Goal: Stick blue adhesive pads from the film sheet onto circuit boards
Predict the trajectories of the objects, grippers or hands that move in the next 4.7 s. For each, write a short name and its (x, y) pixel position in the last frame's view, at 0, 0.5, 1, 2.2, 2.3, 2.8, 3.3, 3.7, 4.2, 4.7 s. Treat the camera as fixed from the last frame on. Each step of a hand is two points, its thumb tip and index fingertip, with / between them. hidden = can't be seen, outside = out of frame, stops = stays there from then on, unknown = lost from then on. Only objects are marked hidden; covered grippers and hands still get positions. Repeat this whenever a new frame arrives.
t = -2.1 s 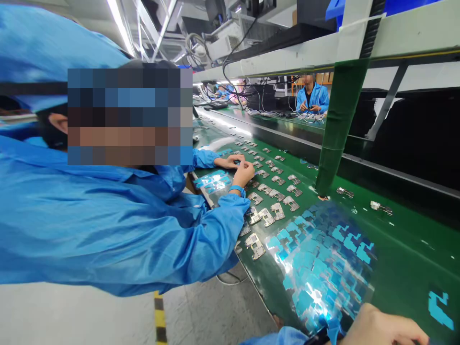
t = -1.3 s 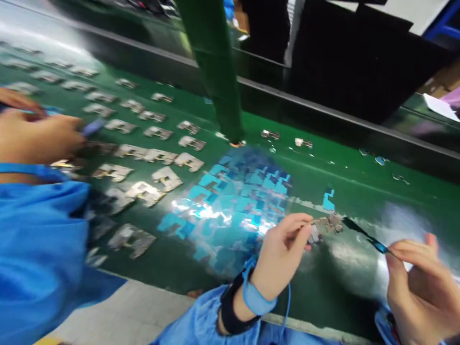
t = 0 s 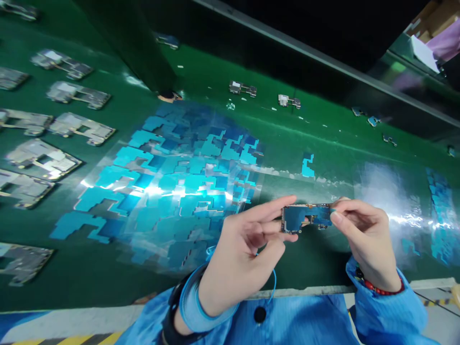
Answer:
circuit board: (308, 218) (307, 217) (306, 216) (305, 216) (305, 216) (305, 215) (301, 213) (298, 214) (360, 122) hidden
blue adhesive pad: (306, 218) (305, 217) (305, 217) (303, 217) (304, 217) (303, 215) (299, 214) (297, 213) (360, 122) hidden
circuit board: (289, 102) (289, 102) (289, 102) (289, 102) (289, 102) (289, 102) (289, 102) (289, 102) (289, 102) (336, 114)
left hand: (284, 234)/(299, 196) (289, 236)/(299, 199) (287, 235)/(300, 198) (291, 229)/(299, 198) (292, 228)/(299, 199) (300, 223)/(298, 202) (298, 219)/(297, 202) (302, 218)/(291, 203) (283, 212)/(286, 198) (288, 215)/(296, 209)
right hand: (328, 218)/(330, 218) (328, 218)/(330, 217) (327, 219)/(330, 216) (326, 217)/(329, 216) (326, 217)/(329, 216) (325, 219)/(328, 217) (321, 214)/(325, 213) (320, 218)/(318, 216) (370, 120)/(368, 127) (336, 119)/(339, 118)

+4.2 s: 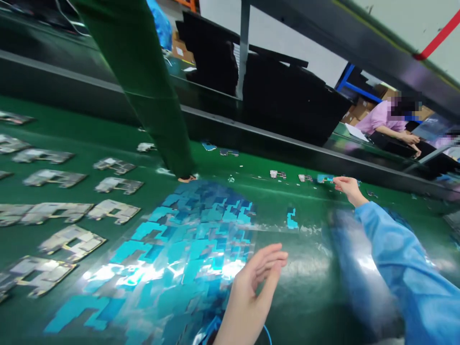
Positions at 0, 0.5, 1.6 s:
circuit board: (305, 178) (307, 176) (258, 193)
left hand: (277, 262)/(278, 250) (280, 264)/(286, 259) (279, 264)/(288, 265)
right hand: (331, 178)/(332, 181) (310, 178)/(312, 177) (265, 196)/(265, 194)

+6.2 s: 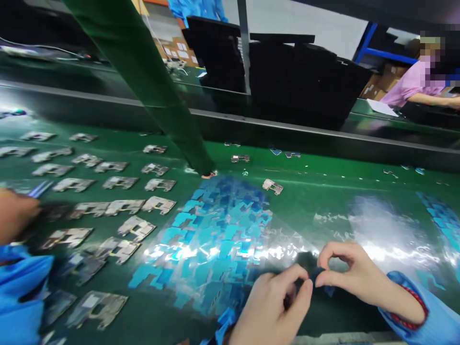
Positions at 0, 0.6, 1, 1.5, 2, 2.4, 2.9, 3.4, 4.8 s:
circuit board: hidden (280, 306) (289, 277) (300, 250) (300, 239) (303, 246) stops
blue adhesive pad: (315, 276) (305, 253) (302, 243) (323, 233) (307, 251) (305, 247) stops
left hand: (307, 282)/(304, 300) (290, 250)/(281, 275) (285, 237)/(283, 273) (292, 242)/(298, 242) (292, 243)/(294, 235) (291, 249)/(297, 236) (296, 256)/(297, 237) stops
right hand: (313, 279)/(325, 277) (317, 253)/(318, 255) (321, 246)/(322, 248) (338, 240)/(338, 242) (323, 250)/(323, 245) (323, 246)/(322, 241) (321, 247)/(322, 243) stops

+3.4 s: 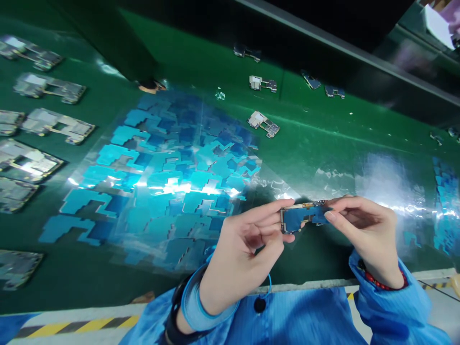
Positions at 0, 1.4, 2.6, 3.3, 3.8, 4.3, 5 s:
circuit board: (305, 217) (302, 215) (300, 214) (305, 212) (347, 101) hidden hidden
blue adhesive pad: (304, 218) (302, 216) (299, 215) (305, 210) (347, 101) hidden hidden
circuit board: (262, 83) (262, 83) (262, 83) (262, 83) (262, 83) (306, 79) hidden
left hand: (293, 227)/(296, 203) (291, 227)/(296, 202) (295, 221)/(294, 204) (293, 219)/(292, 198) (266, 221)/(284, 234) (273, 199)/(282, 211) (277, 205)/(283, 200)
right hand: (325, 216)/(329, 212) (322, 213)/(326, 212) (320, 215)/(325, 213) (320, 210)/(323, 221) (342, 108)/(345, 107) (317, 107)/(324, 104) (271, 129)/(280, 138)

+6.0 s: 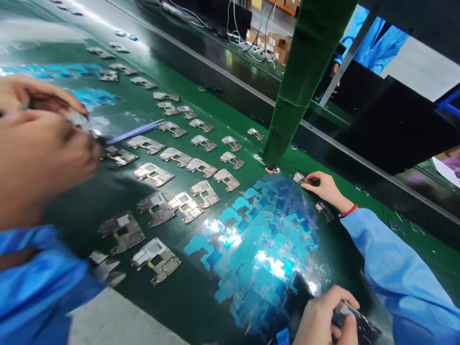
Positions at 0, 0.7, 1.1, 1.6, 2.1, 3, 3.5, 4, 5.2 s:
circuit board: (358, 321) outside outside hidden outside outside outside (364, 294) (355, 298)
blue adhesive pad: hidden (315, 256) (319, 260) (319, 257) (374, 251) (358, 326) (364, 319) (370, 313) (346, 303)
clear film sheet: hidden (314, 277) (326, 294) (333, 308) (325, 301) (318, 261) stops
left hand: (349, 322)/(357, 309) (353, 328)/outside (335, 280)/(332, 289) (350, 309)/(353, 320) (307, 265)/(302, 263) (361, 332)/outside (335, 289)/(332, 282) (345, 293)/(340, 275) (349, 314)/(351, 285)
right hand: (301, 184)/(306, 179) (335, 276)/(330, 266) outside/(344, 293) (351, 295)/(340, 298) (391, 256)/(377, 255) (383, 325)/(382, 333) unknown

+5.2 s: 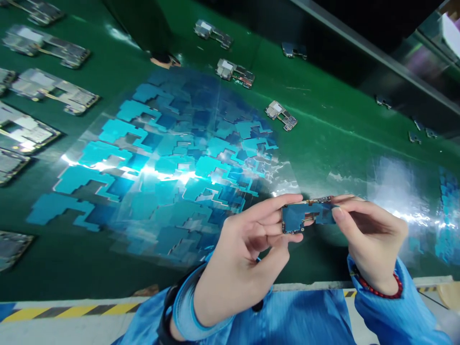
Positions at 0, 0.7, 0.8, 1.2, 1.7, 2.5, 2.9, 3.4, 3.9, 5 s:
circuit board: (308, 215) (308, 216) (308, 216) (307, 216) (307, 214) (304, 214) (305, 211) (303, 211) (364, 109) hidden
blue adhesive pad: (307, 216) (307, 217) (307, 216) (306, 217) (306, 214) (304, 214) (304, 210) (302, 210) (364, 109) hidden
circuit board: (213, 34) (213, 34) (213, 34) (213, 34) (213, 34) (213, 34) (213, 34) (213, 34) (213, 34) (281, 201)
left hand: (298, 233)/(305, 200) (297, 231)/(305, 202) (298, 231)/(305, 202) (297, 230)/(305, 202) (303, 224)/(303, 202) (304, 220)/(302, 201) (303, 217)/(301, 199) (302, 221)/(300, 202) (287, 209)/(291, 197) (263, 201)/(276, 205)
right hand: (329, 212)/(334, 213) (330, 213)/(335, 213) (330, 213)/(336, 213) (329, 213)/(334, 213) (330, 212)/(335, 214) (327, 212)/(331, 215) (340, 202)/(342, 201) (318, 213)/(317, 219) (376, 93)/(376, 103) (265, 168)/(261, 132)

